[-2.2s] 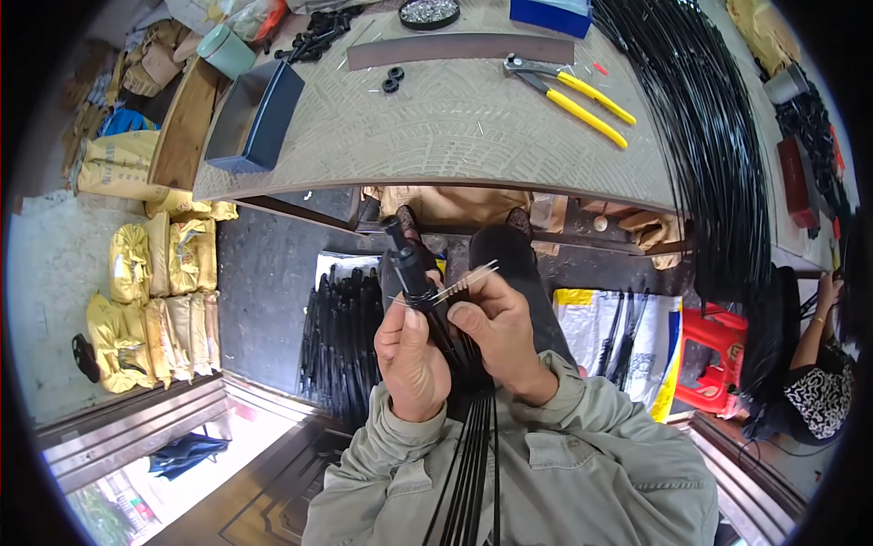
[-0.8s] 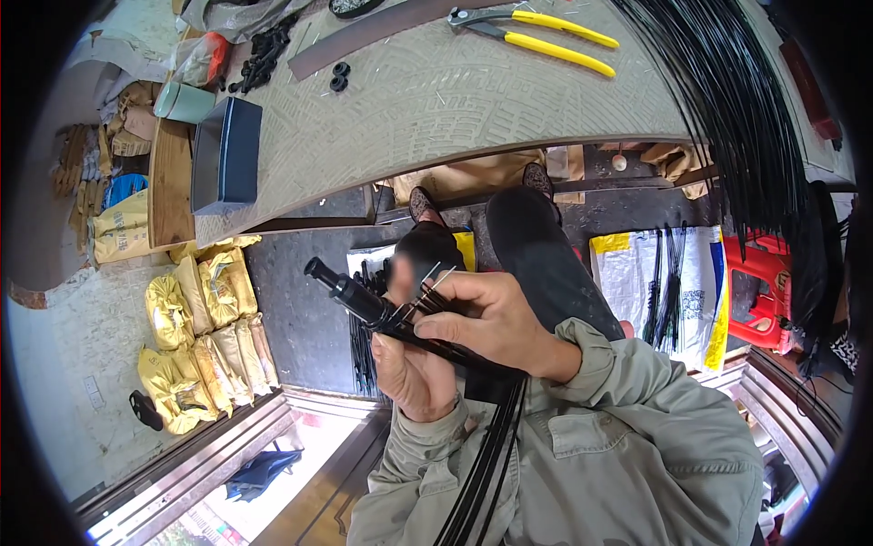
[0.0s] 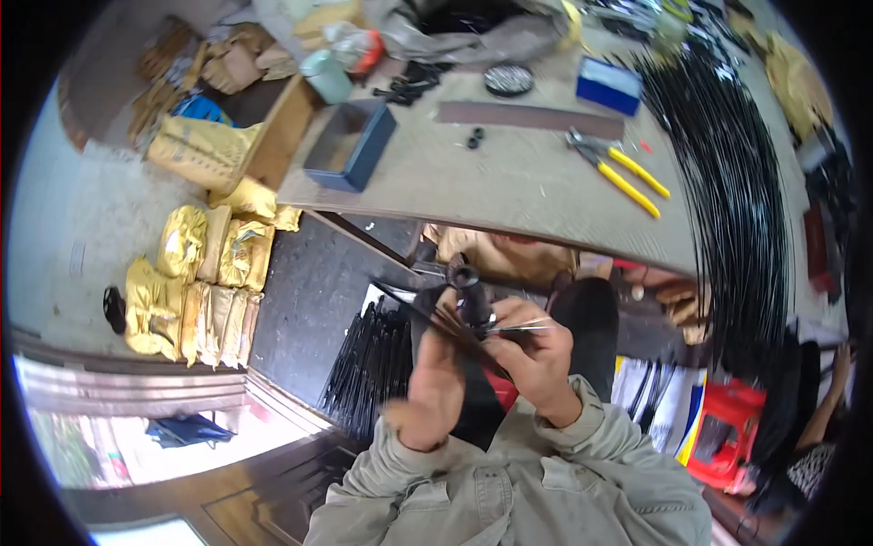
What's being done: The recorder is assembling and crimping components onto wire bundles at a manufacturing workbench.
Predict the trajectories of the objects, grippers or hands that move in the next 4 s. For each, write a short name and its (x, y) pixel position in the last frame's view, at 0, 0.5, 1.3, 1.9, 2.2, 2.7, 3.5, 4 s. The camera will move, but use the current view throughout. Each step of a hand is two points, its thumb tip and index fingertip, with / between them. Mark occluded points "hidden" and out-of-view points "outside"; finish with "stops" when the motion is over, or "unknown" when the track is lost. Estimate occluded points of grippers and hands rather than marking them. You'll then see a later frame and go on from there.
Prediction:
black umbrella rib bundle with runner: (475, 317) (406, 335) (394, 329) (383, 339) (384, 346) (381, 348) (382, 366) (394, 380)
left hand: (419, 362)/(443, 309) (411, 343)/(396, 320) (392, 338)/(396, 314) (382, 347)/(385, 324) (380, 351)/(392, 326) (369, 354)/(390, 332) (375, 378)/(404, 351) (416, 396)/(427, 360)
right hand: (484, 340)/(493, 331) (431, 352)/(436, 337) (420, 350)/(431, 336) (417, 353)/(420, 337) (409, 358)/(414, 347) (414, 364)/(418, 348) (412, 374)/(427, 345) (430, 380)/(418, 333)

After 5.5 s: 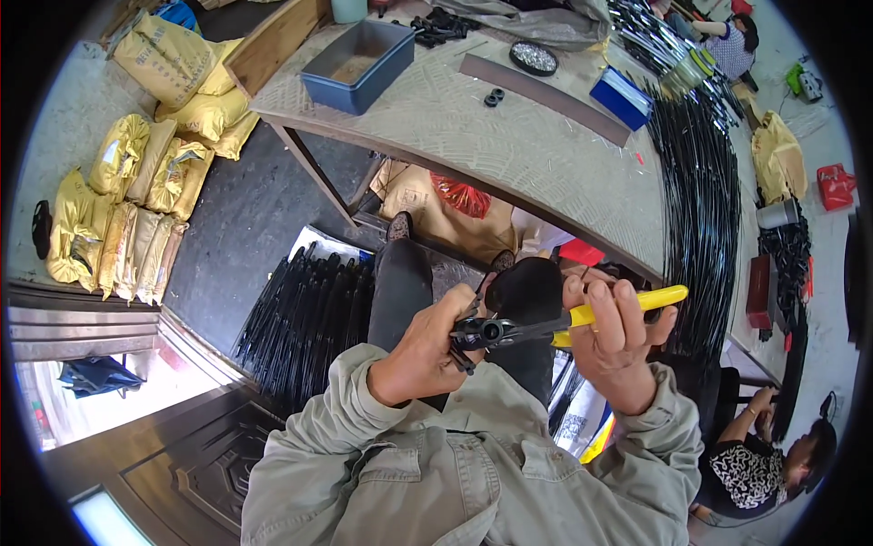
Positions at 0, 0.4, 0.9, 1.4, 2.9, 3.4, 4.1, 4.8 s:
black umbrella rib bundle with runner: (471, 339) (468, 351) (455, 389) (463, 383) (383, 345) (390, 346) (398, 345) (398, 350)
yellow-handled pliers: (573, 322) (539, 344) (545, 384) (551, 385) (515, 318) (512, 325) (519, 308) (497, 267)
left hand: (482, 341)/(480, 312) (476, 353)/(473, 321) (492, 413)/(513, 357) (493, 417)/(519, 356) (437, 338)/(409, 252) (446, 341)/(412, 246) (461, 338)/(417, 247) (446, 334)/(417, 252)
right hand: (585, 287)/(583, 288) (551, 329)/(549, 319) (554, 412)/(548, 376) (574, 396)/(566, 363) (535, 304)/(516, 281) (516, 314)/(509, 283) (470, 369)/(482, 319) (463, 327)/(471, 312)

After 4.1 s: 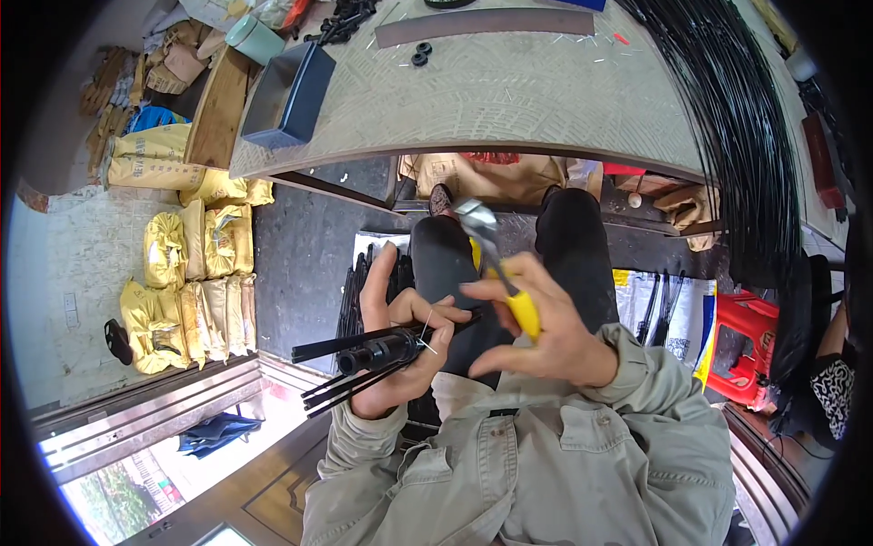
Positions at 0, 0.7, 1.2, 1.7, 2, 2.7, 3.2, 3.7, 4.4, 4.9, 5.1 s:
black umbrella rib bundle with runner: (389, 352) (390, 357) (378, 346) (379, 351) (373, 356) (385, 332) (400, 296) (356, 264) (342, 300) (342, 305) (339, 287)
yellow-handled pliers: (505, 280) (444, 251) (499, 283) (499, 323) (495, 342) (497, 293) (527, 310) (454, 297) (466, 300) (470, 301) (461, 295)
left hand: (456, 326)/(382, 250) (447, 323)/(372, 260) (436, 324)/(365, 245) (444, 353)/(403, 259) (426, 396)/(439, 305) (440, 358)/(437, 293) (365, 309)/(447, 279) (317, 289)/(414, 266) (315, 319)/(406, 279) (315, 322)/(399, 279) (313, 303)/(401, 263)
right hand: (481, 354)/(471, 301) (440, 321)/(441, 304) (508, 266)/(493, 252) (534, 331)/(518, 309) (530, 368)/(491, 313) (546, 284)/(529, 256) (562, 348)/(549, 333) (475, 337)/(474, 338) (494, 319)/(489, 291) (500, 320)/(478, 283) (485, 315)/(472, 278)

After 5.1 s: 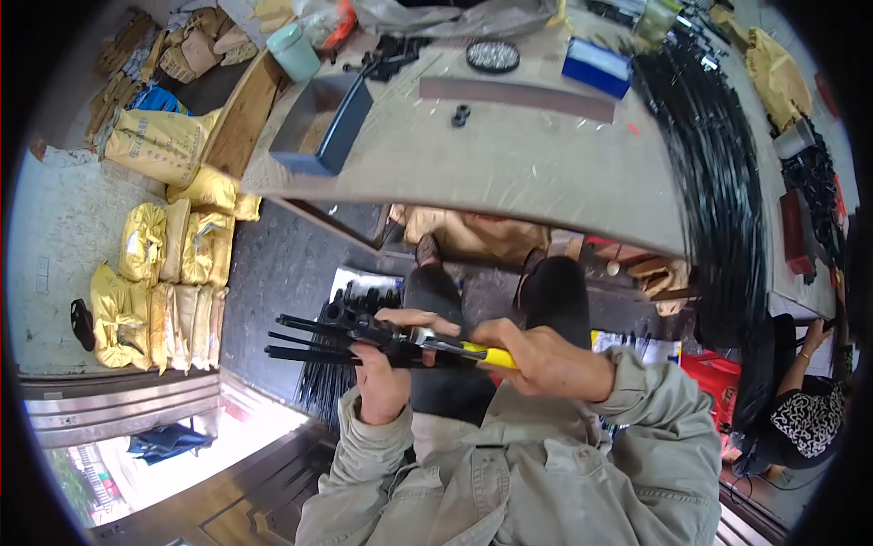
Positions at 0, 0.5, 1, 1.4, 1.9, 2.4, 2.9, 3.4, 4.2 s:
black umbrella rib bundle with runner: (371, 334) (401, 318) (399, 303) (399, 312) (421, 406) (424, 423) (424, 423) (426, 425) (474, 403)
yellow-handled pliers: (471, 351) (505, 44) (498, 35) (501, 205) (529, 349) (516, 376) (535, 365) (555, 346) (552, 324)
left hand: (350, 348)/(426, 318) (389, 316)/(436, 302) (387, 302)/(432, 294) (380, 306)/(432, 297) (403, 420)/(460, 375) (409, 443)/(463, 388) (415, 438)/(465, 389) (425, 435)/(469, 388) (451, 426)/(489, 375)
right hand: (490, 370)/(483, 337) (516, 71)/(522, 65) (506, 56)/(509, 50) (445, 289)/(454, 271) (456, 409)/(461, 393) (463, 420)/(463, 405) (462, 409)/(464, 402) (475, 394)/(487, 385) (501, 396)/(505, 383)

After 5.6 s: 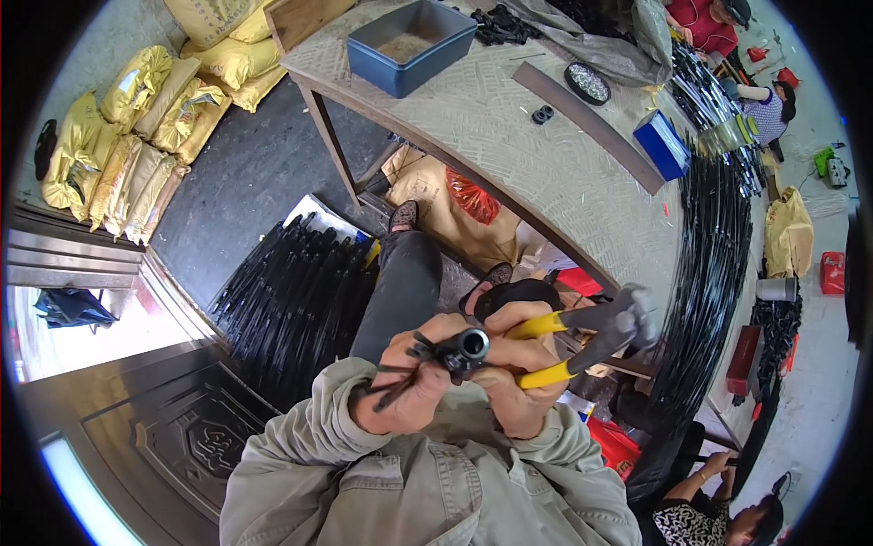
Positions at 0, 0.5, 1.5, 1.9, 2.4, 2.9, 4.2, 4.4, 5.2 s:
black umbrella rib bundle with runner: (452, 355) (428, 358) (411, 358) (401, 347) (400, 345) (413, 349) (536, 321) (490, 323) (475, 346)
yellow-handled pliers: (566, 344) (521, 376) (522, 374) (533, 352) (505, 350) (534, 380) (626, 210) stops
left hand: (449, 382)/(480, 343) (420, 379)/(465, 349) (405, 393)/(457, 335) (394, 381)/(455, 320) (400, 368)/(439, 302) (391, 362)/(452, 343) (459, 303)/(470, 296) (517, 338)/(526, 296) (488, 373)/(512, 346)
right hand: (469, 371)/(484, 360) (541, 374)/(541, 358) (553, 380)/(548, 356) (567, 354)/(565, 312) (541, 371)/(541, 343) (561, 414)/(545, 393) (581, 351)/(574, 323) (465, 318)/(466, 313) (522, 333)/(514, 332)

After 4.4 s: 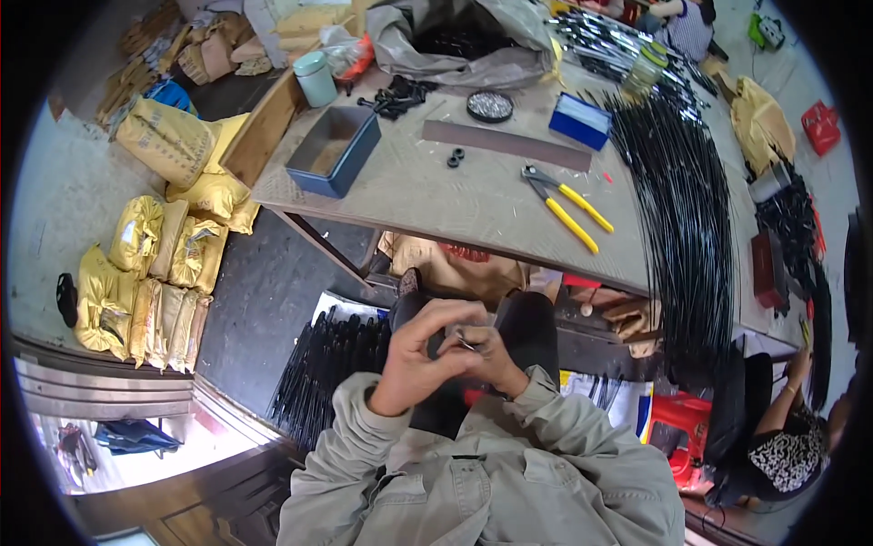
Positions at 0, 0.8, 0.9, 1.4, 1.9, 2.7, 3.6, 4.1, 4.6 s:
black umbrella rib bundle with runner: (464, 347) (430, 366) (424, 349) (422, 320) (487, 278) (503, 267) (477, 292) (446, 324) (428, 348)
black plastic notched ring: (453, 162) (453, 162) (453, 162) (467, 191) (494, 250) (504, 243) (497, 277) (459, 313) (441, 339)
left hand: (476, 350)/(472, 315) (449, 383)/(456, 357) (447, 367)/(451, 339) (448, 331)/(446, 303) (514, 289)/(501, 269) (518, 283)/(510, 260) (499, 315)/(490, 277) (452, 330)/(454, 305) (426, 351)/(437, 330)
right hand: (450, 350)/(451, 346) (465, 344)/(463, 346) (458, 299)/(457, 300) (456, 186)/(456, 174) (523, 267)/(515, 245) (513, 283)/(515, 244) (505, 289)/(509, 280) (469, 344)/(477, 322) (442, 370)/(458, 348)

